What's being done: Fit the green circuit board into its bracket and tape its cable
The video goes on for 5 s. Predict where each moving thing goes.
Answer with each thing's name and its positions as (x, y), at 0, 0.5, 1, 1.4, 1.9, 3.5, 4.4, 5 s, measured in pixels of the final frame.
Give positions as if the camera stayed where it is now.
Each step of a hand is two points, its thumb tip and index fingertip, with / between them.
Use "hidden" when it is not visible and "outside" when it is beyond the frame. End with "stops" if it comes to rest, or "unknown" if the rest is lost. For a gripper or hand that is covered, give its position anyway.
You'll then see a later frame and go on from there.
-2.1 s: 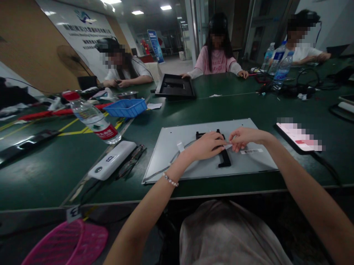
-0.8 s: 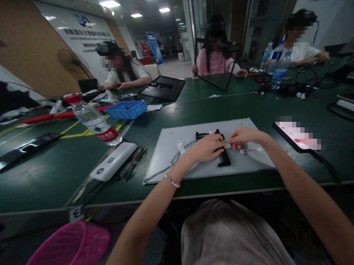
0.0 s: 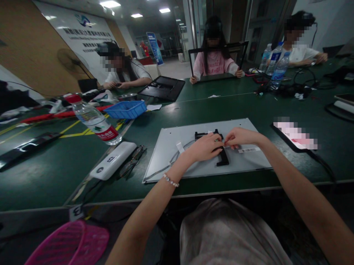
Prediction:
short white tape piece: (225, 144) (224, 135) hidden hidden hidden hidden (234, 136) hidden
small white tape square: hidden (210, 132) (210, 132) (208, 132) (224, 128) stops
left hand: (222, 150)/(225, 149) (201, 132)/(205, 129) (200, 133)/(204, 130) (197, 135)/(204, 132) (197, 133)/(201, 128) (193, 136)/(192, 127) (187, 132)/(182, 133) (177, 140)/(183, 140)
right hand: (227, 146)/(226, 149) (223, 132)/(221, 134) (214, 134)/(210, 131) (211, 130)/(210, 132) (226, 132)/(221, 129) (224, 136)/(219, 128) (235, 133)/(234, 132) (224, 131)/(221, 129)

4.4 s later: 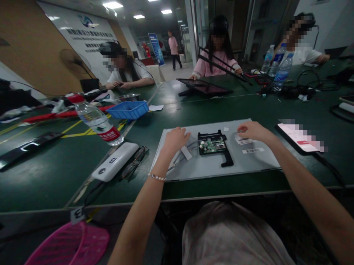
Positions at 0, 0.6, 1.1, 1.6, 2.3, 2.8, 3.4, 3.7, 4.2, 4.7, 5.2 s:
long white tape strip: (186, 153) (183, 148) (181, 141) (179, 136) stops
small white tape square: (226, 129) (226, 129) (226, 129) (226, 128) (215, 131) stops
left hand: (190, 133)/(185, 134) (180, 141)/(186, 141) (178, 131)/(181, 128) (209, 149)/(209, 132) (210, 153)/(210, 135) (210, 152)/(211, 135) stops
right hand: (239, 134)/(238, 133) (227, 132)/(225, 130) (228, 131)/(225, 131) (228, 131)/(226, 131) (218, 131)/(216, 134) (217, 134)/(214, 135) (217, 134)/(215, 135) (221, 132)/(217, 130) (239, 137)/(235, 135) unknown

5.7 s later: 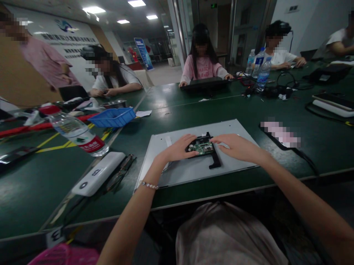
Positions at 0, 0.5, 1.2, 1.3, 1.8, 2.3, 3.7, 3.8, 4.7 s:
short white tape piece: (223, 139) (223, 139) (221, 140) (218, 140) (216, 149) (217, 149) (218, 154) stops
right hand: (220, 146)/(210, 143) (226, 130)/(221, 127) (225, 140)/(222, 140) (222, 141)/(220, 140) (217, 150)/(215, 148) (217, 149)/(215, 148) (219, 151)/(217, 144) (218, 153)/(216, 145) (225, 159)/(222, 148)

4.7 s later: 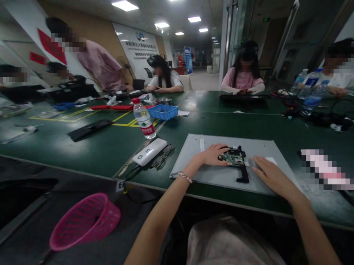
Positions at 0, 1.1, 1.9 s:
long white tape strip: (202, 145) (204, 147) (207, 159)
left hand: (230, 166)/(231, 149) (201, 141)/(204, 138) (202, 153)/(202, 148)

